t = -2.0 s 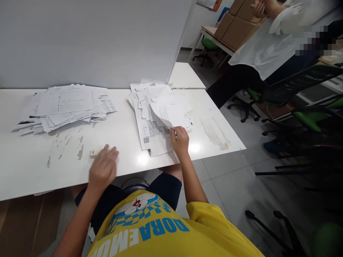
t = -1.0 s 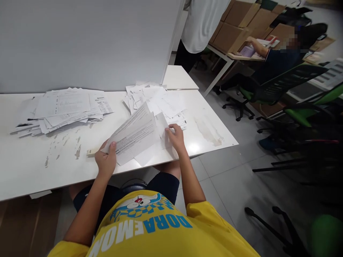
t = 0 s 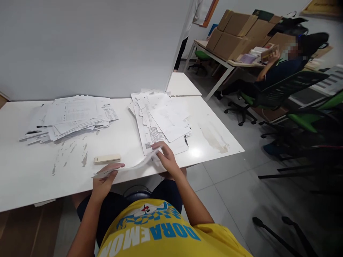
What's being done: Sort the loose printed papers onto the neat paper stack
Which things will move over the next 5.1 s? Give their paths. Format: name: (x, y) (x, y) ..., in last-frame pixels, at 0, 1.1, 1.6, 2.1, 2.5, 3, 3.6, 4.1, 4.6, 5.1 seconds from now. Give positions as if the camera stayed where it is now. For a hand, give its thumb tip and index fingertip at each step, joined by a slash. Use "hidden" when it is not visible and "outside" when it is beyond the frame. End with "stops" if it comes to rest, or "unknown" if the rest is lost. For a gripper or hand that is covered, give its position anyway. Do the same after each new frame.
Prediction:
printed sheets with dark text lines: (131, 168) (144, 162) (144, 166) (153, 156) (93, 113) (79, 115) stops
white sheets with faint print: (170, 119) (170, 119) (170, 119) (170, 119) (170, 119) (169, 115) (175, 119) (178, 116) (178, 115) (173, 115)
left hand: (117, 169)/(119, 166) (111, 163)/(113, 150) (113, 167)/(121, 154) (113, 168)/(122, 153) (112, 168)/(121, 154) (113, 166)/(119, 154) (112, 167)/(119, 153) (112, 166)/(118, 153) (111, 165)/(117, 153) (111, 165)/(115, 152)
right hand: (156, 150)/(153, 149) (165, 163)/(164, 161) (165, 167)/(164, 165) (175, 156)/(173, 154) (116, 114)/(117, 115) (161, 131)/(165, 122) (178, 120)/(172, 118) (173, 119)/(175, 116) (175, 118)/(174, 113) (177, 116)/(176, 114)

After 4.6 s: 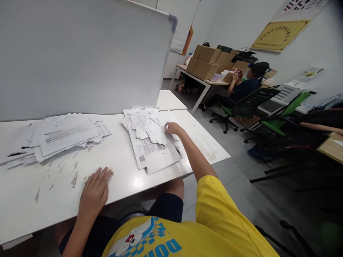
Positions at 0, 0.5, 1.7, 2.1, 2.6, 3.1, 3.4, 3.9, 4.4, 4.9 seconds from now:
white sheets with faint print: (169, 128) (164, 128) (142, 170) (152, 174) (143, 177) (135, 182) (135, 182) (137, 178) (152, 166) (130, 163)
left hand: (105, 184)/(112, 170) (106, 183)/(110, 169) (134, 173)/(132, 169) (130, 182)/(132, 178) (114, 186)/(113, 179) (106, 186)/(105, 171) (106, 186)/(104, 171) (104, 187)/(106, 170) (110, 193)/(100, 176) (103, 169)/(87, 160)
right hand: (167, 131)/(165, 127) (169, 129)/(168, 127) (156, 184)/(151, 187) (167, 171)/(174, 157) (166, 175)/(164, 178) (155, 176)/(153, 176) (155, 176)/(153, 176) (156, 174)/(154, 175) (171, 170)/(168, 168) (155, 162)/(150, 159)

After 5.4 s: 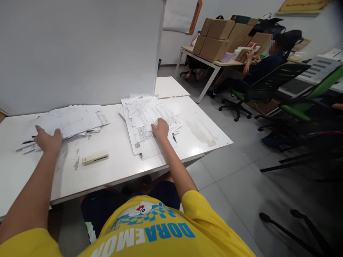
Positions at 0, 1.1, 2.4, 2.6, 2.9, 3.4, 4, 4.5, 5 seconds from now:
printed sheets with dense text: (155, 116) (158, 117) (149, 137) (150, 137) (152, 138) (154, 139) (152, 139) (151, 138) (147, 142)
left hand: (62, 128)/(41, 124) (73, 168)/(59, 156) (131, 140)/(131, 138) (130, 140)/(130, 139) (133, 141)/(130, 133) (133, 139)/(133, 139) (128, 138)/(130, 137) (131, 141)/(133, 141) (127, 141)/(128, 140)
right hand: (153, 123)/(157, 119) (160, 122)/(160, 120) (156, 149)/(149, 146) (151, 152)/(152, 139) (164, 140)/(172, 134) (169, 141)/(175, 133) (166, 140)/(165, 137) (165, 142)/(165, 138) (164, 143)/(163, 142)

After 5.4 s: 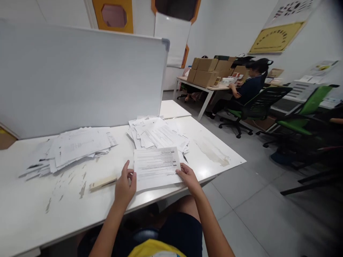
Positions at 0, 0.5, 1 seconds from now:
printed sheets with dense text: (158, 168) (141, 185) (143, 184)
left hand: (133, 173)/(128, 161) (108, 188)/(114, 173) (111, 185)/(114, 172)
right hand: (175, 169)/(173, 168) (160, 181)/(158, 178) (160, 180)/(159, 177)

